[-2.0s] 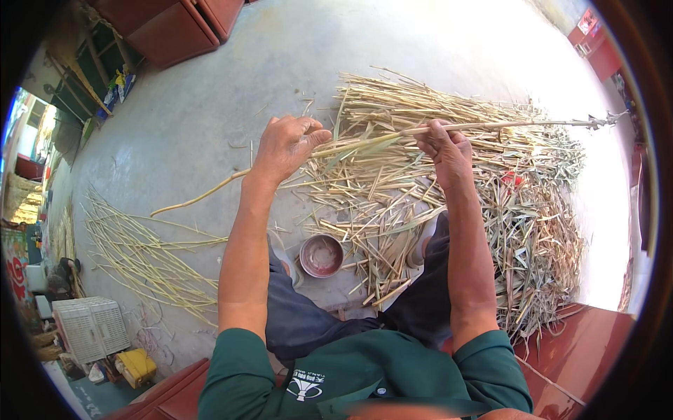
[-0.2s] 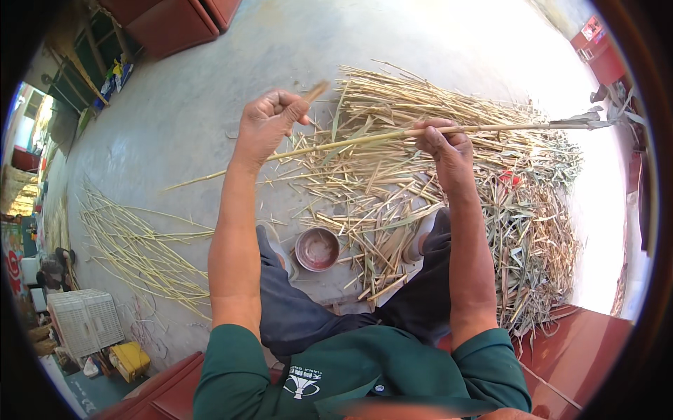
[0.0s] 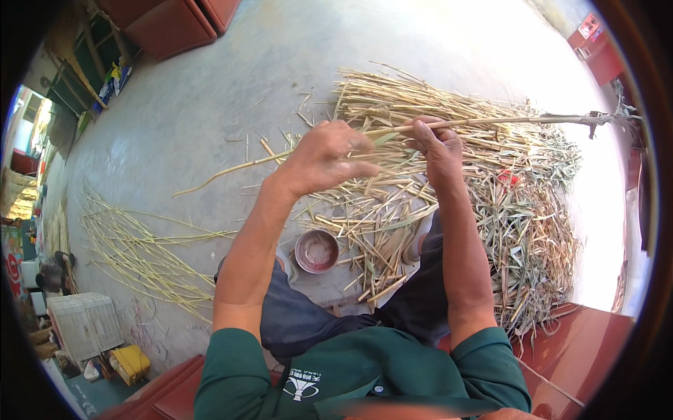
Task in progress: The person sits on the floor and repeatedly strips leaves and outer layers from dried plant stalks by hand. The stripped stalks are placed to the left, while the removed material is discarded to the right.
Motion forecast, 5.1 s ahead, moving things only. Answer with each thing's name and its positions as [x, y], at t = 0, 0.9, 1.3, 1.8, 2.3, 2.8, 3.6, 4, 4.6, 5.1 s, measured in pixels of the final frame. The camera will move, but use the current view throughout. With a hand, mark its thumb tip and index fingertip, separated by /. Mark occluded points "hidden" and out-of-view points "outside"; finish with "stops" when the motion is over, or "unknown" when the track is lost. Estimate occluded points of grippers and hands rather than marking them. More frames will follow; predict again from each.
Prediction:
thin dried reed stalk: [387, 130] [369, 130] [364, 130] [371, 137] [367, 136] [373, 128] [390, 134] [394, 138] [391, 138] [381, 131]
left hand: [371, 170]/[367, 149] [367, 134]/[361, 127] [337, 126]/[331, 117] [333, 112]/[328, 114] [359, 142]/[351, 140] [358, 137]/[356, 134] [371, 142]/[364, 137] [379, 147]/[375, 143] [378, 133]/[372, 119] [352, 137]/[349, 134]
right hand: [420, 123]/[414, 120] [415, 122]/[407, 121] [427, 121]/[420, 121] [427, 126]/[419, 123] [418, 123]/[409, 122] [435, 122]/[427, 115] [465, 139]/[460, 129] [456, 133]/[450, 128] [442, 133]/[435, 130] [445, 128]/[439, 123]

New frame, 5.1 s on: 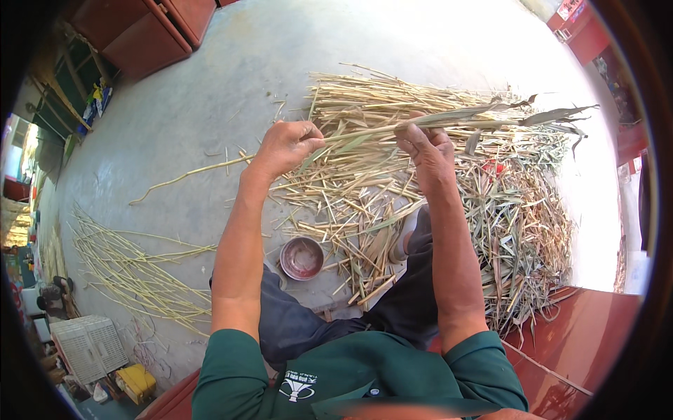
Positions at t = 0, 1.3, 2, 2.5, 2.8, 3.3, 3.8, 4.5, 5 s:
thin dried reed stalk: [347, 135] [354, 147] [342, 157] [346, 163] [349, 171] [330, 151] [304, 132] [317, 144] [311, 153]
long green reed leaf with sheath: [463, 112] [352, 40] hidden hidden hidden hidden hidden hidden hidden
curled reed leaf with sheath: hidden hidden [423, 111] [409, 115] [342, 75] hidden hidden hidden hidden
broad green reed leaf with sheath: hidden hidden hidden [502, 116] [504, 121] [476, 117] [436, 106] [338, 50] hidden
left hand: [319, 144]/[316, 141] [318, 119]/[313, 118] [330, 164]/[321, 159] [354, 164]/[347, 165] [330, 138]/[325, 142] [358, 154]/[350, 150] [293, 141]/[289, 139] [304, 113]/[298, 111] [342, 148]/[334, 148]
right hand: [413, 126]/[408, 121] [421, 132]/[416, 127] [420, 125]/[411, 132] [410, 131]/[405, 131] [409, 137]/[405, 139] [402, 128]/[395, 131] [414, 128]/[411, 121] [399, 131]/[395, 129] [409, 124]/[404, 125]

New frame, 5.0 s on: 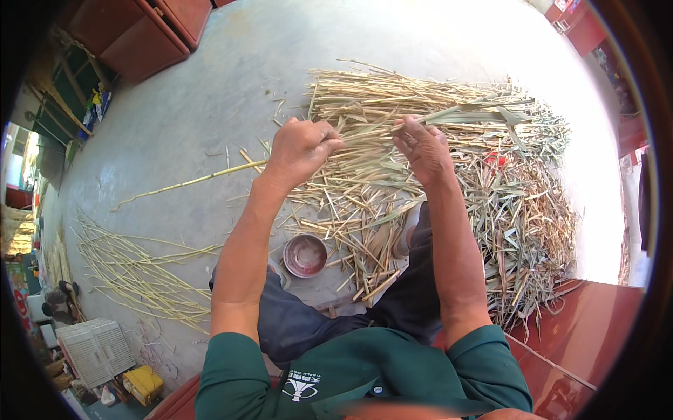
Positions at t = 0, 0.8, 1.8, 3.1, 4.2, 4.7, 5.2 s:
thin dried reed stalk: [310, 150] [306, 131] [319, 173] [290, 155] [297, 164] [295, 152] [293, 159]
narrow green reed leaf: [452, 113] [494, 153] hidden hidden hidden hidden hidden
bent green reed leaf: hidden hidden hidden [457, 148] [456, 133] [456, 128] hidden
left hand: [341, 144]/[333, 144] [300, 139]/[295, 138] [318, 126]/[314, 127] [343, 150]/[337, 140] [340, 151]/[334, 159] [328, 136]/[325, 141] [331, 147]/[324, 154]
right hand: [408, 118]/[403, 119] [457, 117]/[453, 117] [397, 127]/[392, 128] [397, 121]/[391, 123] [428, 112]/[426, 112] [424, 127]/[426, 127] [474, 121]/[465, 115]

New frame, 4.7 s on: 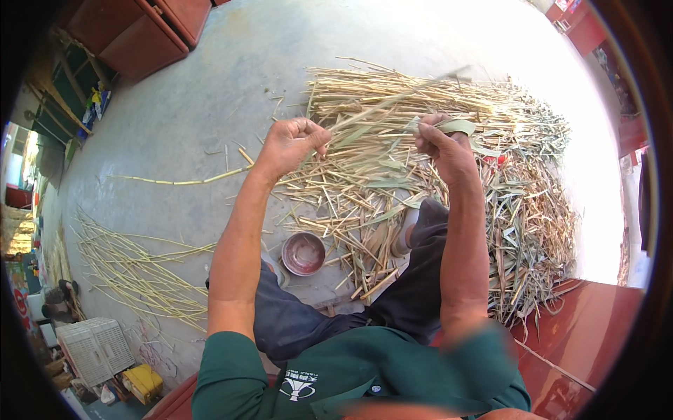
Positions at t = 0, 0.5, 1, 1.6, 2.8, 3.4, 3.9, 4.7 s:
thin dried reed stalk: [292, 150] [291, 157] [289, 161] [271, 147] [263, 164] [267, 169] [267, 168] [259, 169]
reed tip sheath: hidden hidden hidden hidden hidden [381, 123] [381, 125] [401, 112]
left hand: [326, 134]/[323, 139] [328, 145]/[322, 152] [340, 139]/[335, 139] [332, 139]/[325, 132] [314, 147]/[308, 147] [332, 150]/[325, 150] [332, 147]/[322, 149] [325, 148]/[316, 146]
right hand: [422, 125]/[424, 124] [472, 119]/[464, 113] [408, 115]/[399, 118] [397, 117]/[391, 111] [391, 113]/[388, 115] [386, 112]/[385, 122] [393, 109]/[394, 123] [397, 117]/[389, 116]

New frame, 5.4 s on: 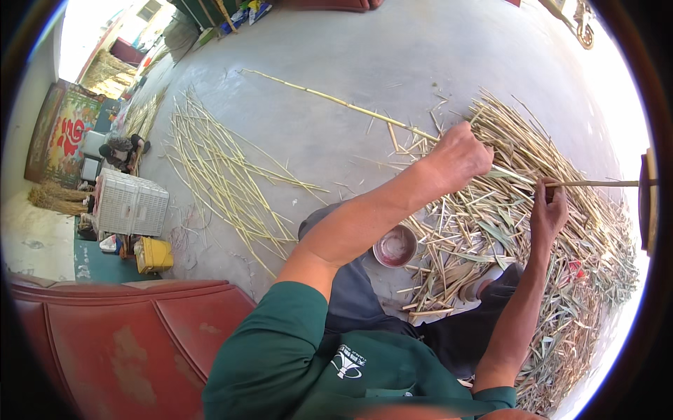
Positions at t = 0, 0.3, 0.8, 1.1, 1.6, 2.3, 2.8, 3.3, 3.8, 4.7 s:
thin dried reed stalk: [384, 118] [337, 116] [233, 183] hidden hidden hidden hidden hidden hidden hidden
thick dried reed stalk: hidden hidden hidden hidden hidden hidden hidden [545, 220] [584, 204] [517, 177]
left hand: [466, 161]/[472, 162] [404, 143]/[411, 143] [263, 215]/[266, 211] [290, 222]/[286, 212] [417, 242]/[419, 234] [381, 257]/[387, 251] [376, 262]/[377, 261] [401, 238]/[403, 238] [484, 197]/[496, 183] [443, 128]/[444, 114]
right hand: [543, 180]/[544, 180] [549, 179]/[547, 180] [595, 236]/[595, 244] [577, 232]/[573, 232] [463, 223]/[471, 208] [544, 308]/[547, 306] [521, 204]/[523, 205] [539, 212]/[540, 215] [574, 174]/[567, 176] [528, 182]/[521, 181]

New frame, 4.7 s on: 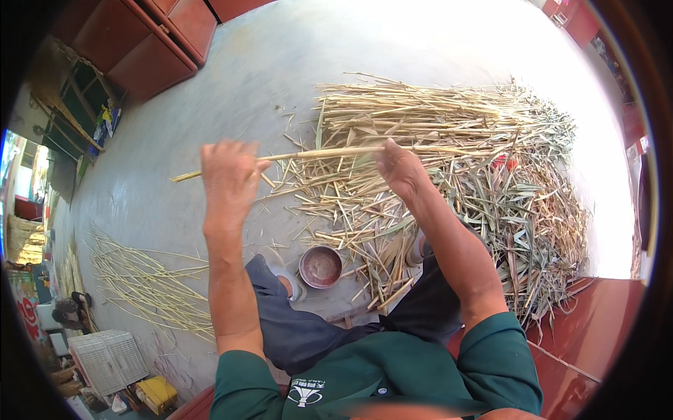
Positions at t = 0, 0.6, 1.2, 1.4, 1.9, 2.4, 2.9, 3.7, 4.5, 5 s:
thick dried reed stalk: [368, 149] [358, 164] [333, 133] [326, 148] [336, 146] [339, 151] [352, 137] [378, 155] [379, 137] [371, 123]
dry brown reed leaf: hidden hidden hidden hidden hidden hidden [453, 84] [427, 150] [494, 121] [482, 135]
left hand: [268, 162]/[261, 151] [315, 142]/[304, 136] [266, 153]/[257, 148] [313, 159]/[308, 149] [324, 157]/[327, 151] [363, 155]/[356, 142] [302, 162]/[296, 157] [312, 148]/[304, 141] [280, 157]/[277, 158] [297, 152]/[293, 153]
right hand: [388, 141]/[382, 146] [355, 156]/[350, 163] [419, 121]/[412, 128] [411, 121]/[404, 129] [416, 114]/[410, 125] [391, 127]/[385, 137] [423, 120]/[417, 123] [425, 130]/[419, 130] [482, 113]/[474, 113] [486, 116]/[477, 120]

